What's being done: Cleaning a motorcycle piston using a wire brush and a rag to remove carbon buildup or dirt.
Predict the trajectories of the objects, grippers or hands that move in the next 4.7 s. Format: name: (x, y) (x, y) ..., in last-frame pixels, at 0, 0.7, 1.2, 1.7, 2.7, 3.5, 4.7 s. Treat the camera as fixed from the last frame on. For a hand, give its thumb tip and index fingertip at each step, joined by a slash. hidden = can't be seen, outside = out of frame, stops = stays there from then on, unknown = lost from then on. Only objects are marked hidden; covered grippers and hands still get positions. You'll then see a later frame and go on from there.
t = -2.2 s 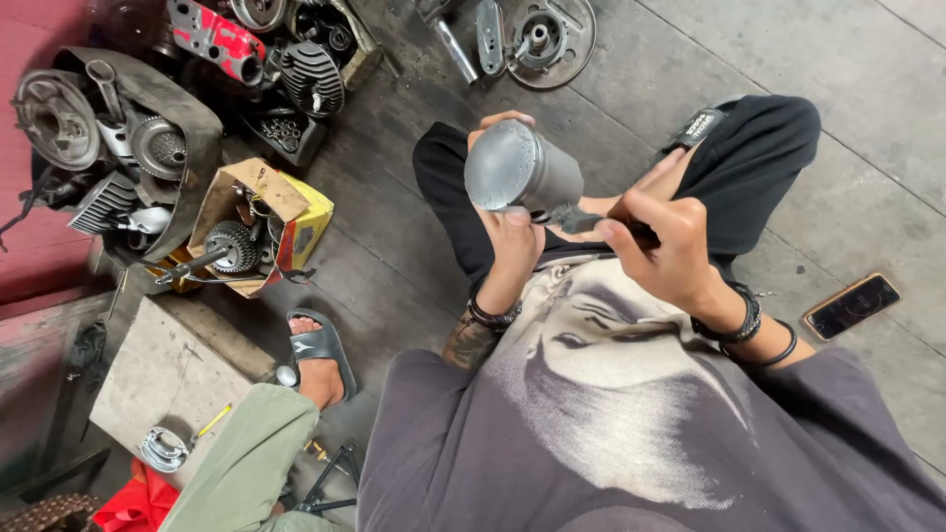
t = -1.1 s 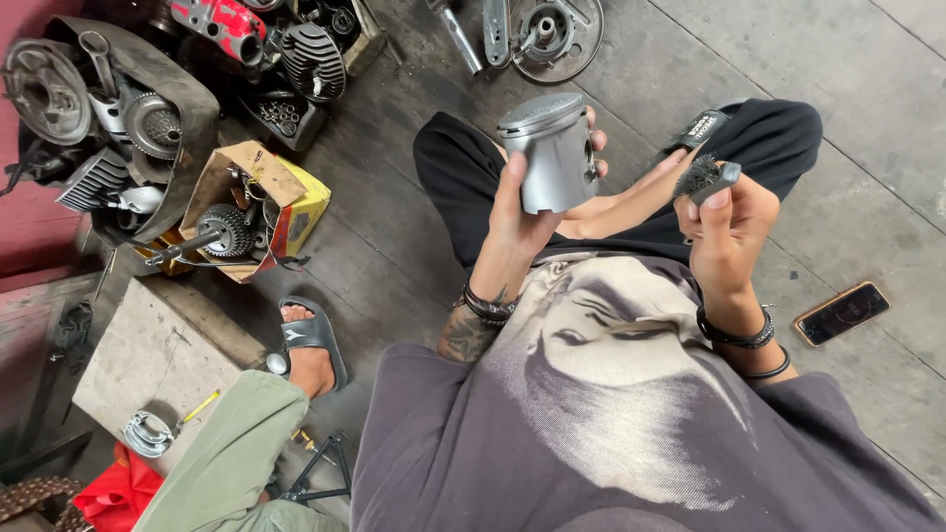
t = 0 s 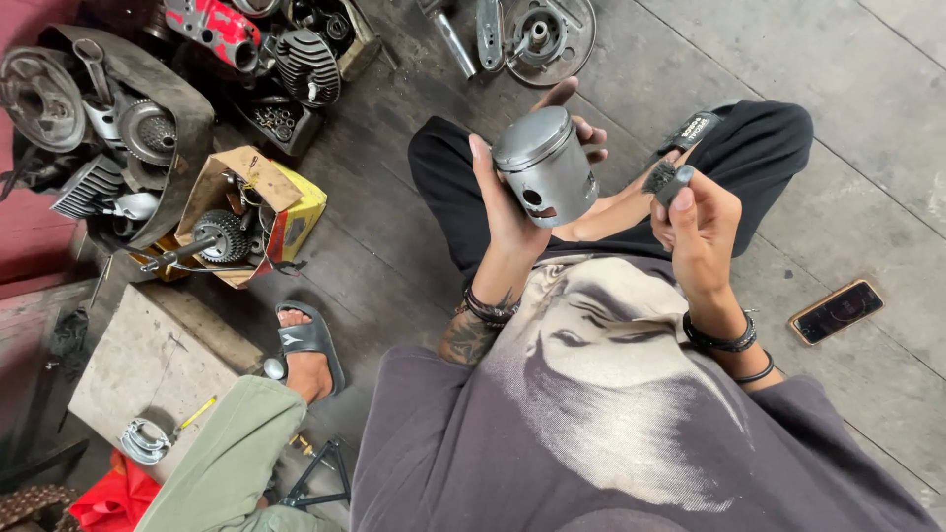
silver metal piston: (547, 167) (553, 167) (557, 160) (557, 179) (555, 175) (549, 167) (559, 150)
black-handled wire brush: (673, 186) (650, 216) (639, 211) (657, 198) (658, 201) (649, 199) (736, 91)
left hand: (470, 132)/(569, 84) (525, 184)/(540, 111) (545, 178)/(531, 110) (510, 210)/(529, 135) (462, 198)/(488, 107) (450, 183)/(487, 102) (474, 143)/(529, 71)
right hand: (681, 190)/(655, 191) (618, 207)/(624, 199) (614, 209)/(620, 205) (631, 187)/(635, 182) (626, 194)/(623, 183) (614, 187)/(611, 178) (622, 136)/(632, 131)

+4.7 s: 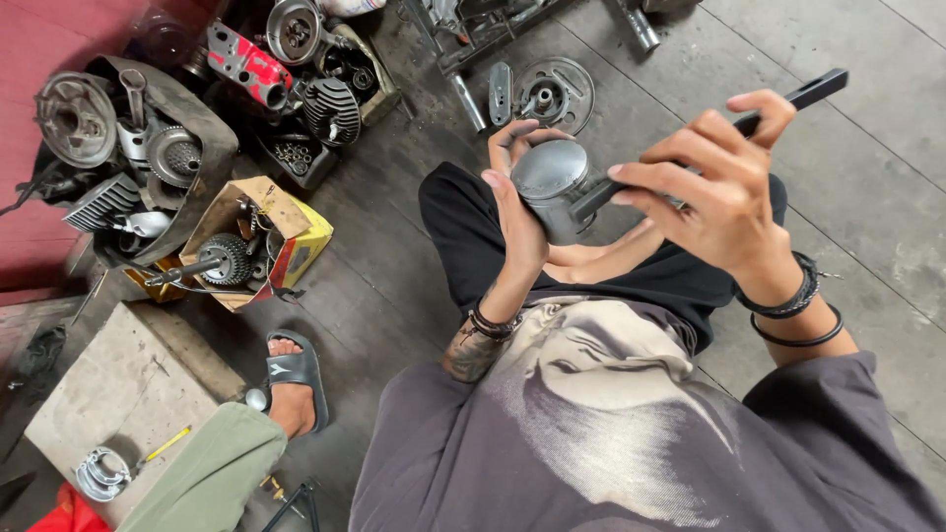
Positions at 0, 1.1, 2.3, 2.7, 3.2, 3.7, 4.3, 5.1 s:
silver metal piston: (556, 188) (565, 187) (566, 194) (560, 194) (565, 195) (570, 200) (566, 193) (550, 189)
black-handled wire brush: (702, 145) (682, 180) (679, 184) (701, 175) (698, 171) (676, 192) (686, 218) (668, 225)
left hand: (483, 174)/(532, 123) (498, 151)/(552, 108) (503, 154)/(546, 100) (505, 160)/(527, 103) (503, 157)/(532, 104) (506, 146)/(551, 103) (500, 161)/(526, 101) (470, 165)/(498, 106)
right hand: (610, 177)/(618, 173) (584, 205)/(598, 197) (598, 199)/(607, 192) (612, 185)/(628, 178) (609, 186)/(621, 179) (592, 216)/(606, 205) (601, 232)/(611, 228) (592, 242)/(592, 235)

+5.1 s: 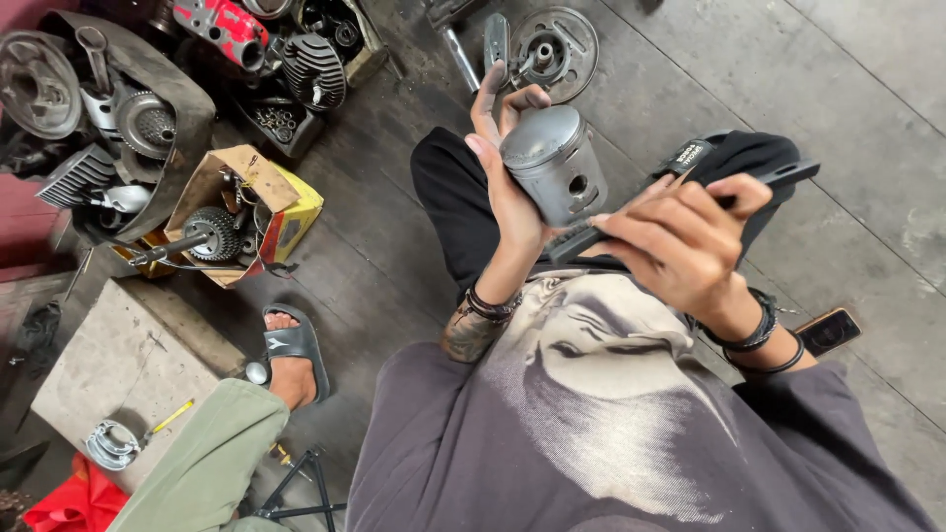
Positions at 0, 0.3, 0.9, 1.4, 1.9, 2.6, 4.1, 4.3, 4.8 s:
silver metal piston: (554, 166) (554, 167) (557, 171) (554, 164) (557, 170) (557, 168) (553, 160) (569, 171) (371, 120)
black-handled wire brush: (683, 210) (720, 177) (693, 190) (706, 165) (694, 180) (670, 185) (668, 171) (670, 148) (668, 163)
left hand: (466, 138)/(497, 69) (470, 135)/(517, 78) (472, 128)/(535, 83) (471, 127)/(532, 79) (475, 125)/(541, 83) (530, 133)/(548, 74) (519, 123)/(547, 65) (543, 136)/(574, 73) (283, 120)/outside
right hand: (598, 225)/(599, 218) (629, 182)/(639, 183) (607, 209)/(614, 204) (628, 178)/(638, 172) (616, 196)/(624, 191) (608, 210)/(612, 200) (610, 193)/(622, 182) (613, 167)/(632, 153) (625, 175)/(635, 163)

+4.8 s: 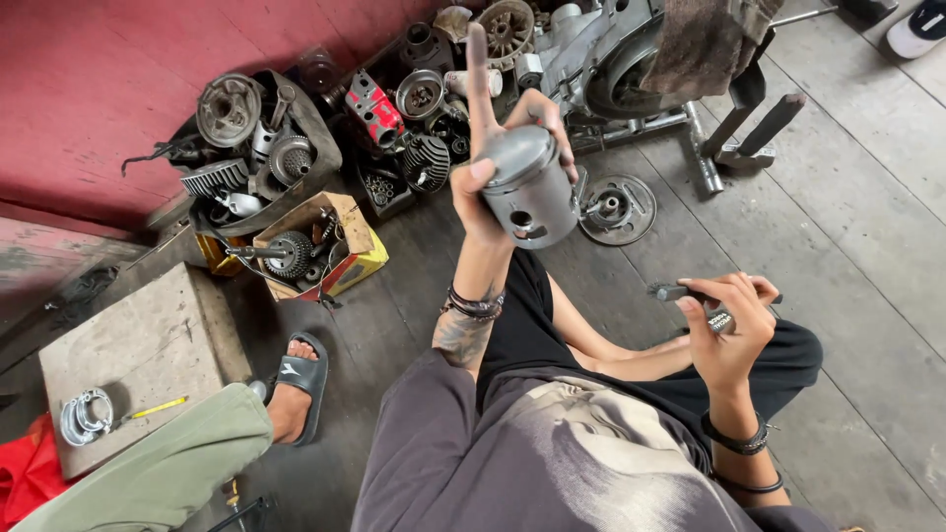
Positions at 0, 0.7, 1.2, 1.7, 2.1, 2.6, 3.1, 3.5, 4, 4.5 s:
silver metal piston: (528, 186) (538, 166) (564, 207) (637, 278) (558, 195) (557, 195) (641, 269) (648, 271) (664, 285) (659, 270)
black-handled wire brush: (709, 294) (770, 283) (758, 283) (752, 277) (750, 300) (778, 308) (752, 305) (755, 306) (779, 274) (754, 309)
left hand: (489, 164)/(476, 32) (489, 146)/(481, 4) (525, 200)/(511, 62) (592, 219)/(656, 214) (524, 205)/(485, 65) (511, 185)/(547, 51) (633, 248)/(664, 166) (631, 240)/(666, 188) (641, 233)/(677, 207) (648, 232)/(672, 194)
right hand: (673, 295)/(683, 288) (733, 275)/(743, 273) (714, 282)/(727, 277) (684, 277)/(694, 261) (705, 302)/(714, 284) (730, 303)/(743, 295) (681, 318)/(687, 300) (686, 312)/(695, 295) (724, 271)/(732, 256) (681, 303)/(695, 300)

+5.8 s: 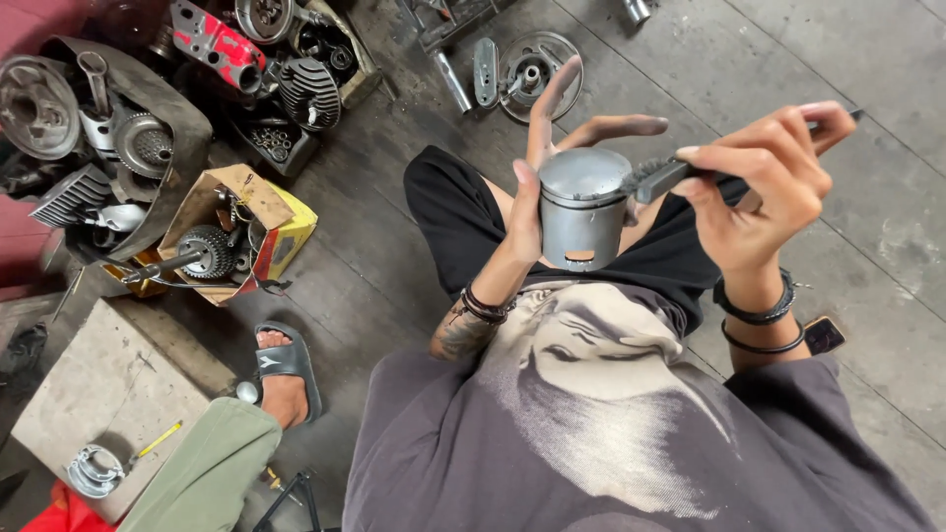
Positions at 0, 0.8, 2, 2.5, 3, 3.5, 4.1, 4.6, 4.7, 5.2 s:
silver metal piston: (582, 207) (599, 203) (585, 168) (583, 196) (590, 194) (578, 193) (585, 197) (583, 203) stops
black-handled wire brush: (736, 152) (712, 184) (692, 195) (711, 195) (720, 178) (686, 205) (687, 204) (702, 185) (691, 193) (722, 195)
left hand: (514, 166)/(568, 63) (557, 169)/(575, 70) (553, 132)/(576, 96) (544, 156)/(604, 124) (561, 172)/(578, 118) (566, 209)/(583, 159) (565, 193)/(566, 142) (553, 191)/(566, 143) (558, 194)/(570, 145) (571, 204)/(556, 145)
right hand: (672, 173)/(685, 158) (638, 207)/(648, 195) (618, 208)/(631, 189) (638, 208)/(650, 188) (654, 181)/(669, 176) (618, 215)/(627, 209) (626, 205)/(636, 199) (646, 188)/(657, 186) (627, 200)/(640, 192) (662, 194)/(676, 192)

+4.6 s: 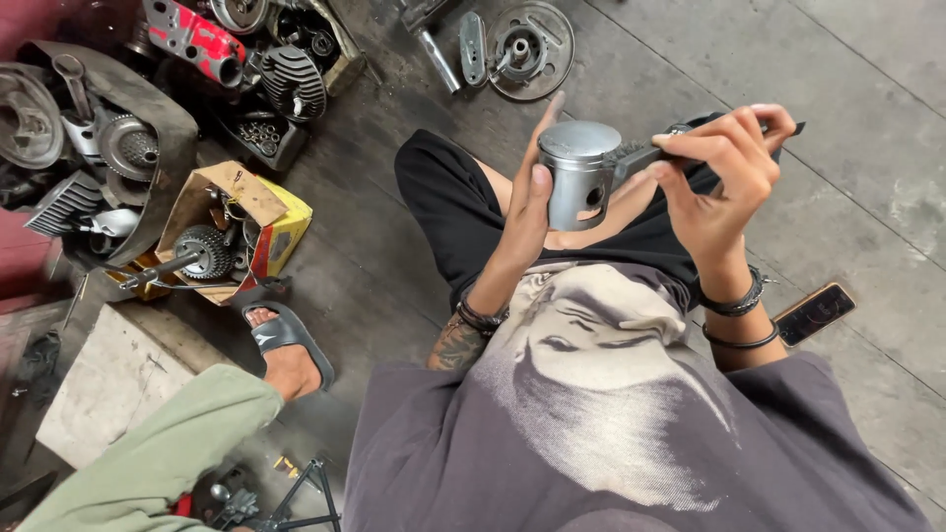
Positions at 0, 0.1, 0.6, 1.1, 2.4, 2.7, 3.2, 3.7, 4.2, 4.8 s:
silver metal piston: (578, 174) (583, 176) (582, 176) (594, 178) (601, 189) (620, 219) (609, 226) (611, 204) (616, 216) (616, 221)
black-handled wire brush: (702, 148) (691, 157) (726, 155) (731, 174) (750, 161) (764, 159) (745, 167) (744, 166) (765, 155) (770, 125)
left hand: (544, 164)/(556, 110) (549, 167)/(561, 112) (564, 177)/(545, 113) (626, 218)/(543, 111) (602, 211)/(604, 171) (605, 233)/(619, 223) (603, 263)/(573, 219) (617, 255)/(607, 170) (618, 268)/(607, 187) (614, 272)/(606, 190)
right hand: (642, 156)/(654, 152) (621, 170)/(636, 160) (661, 159)/(676, 155) (667, 177)/(686, 175) (659, 193)/(669, 180) (674, 214)/(684, 207) (677, 216)/(692, 203) (656, 214)/(666, 198) (667, 210)/(678, 193) (667, 156)/(685, 149)

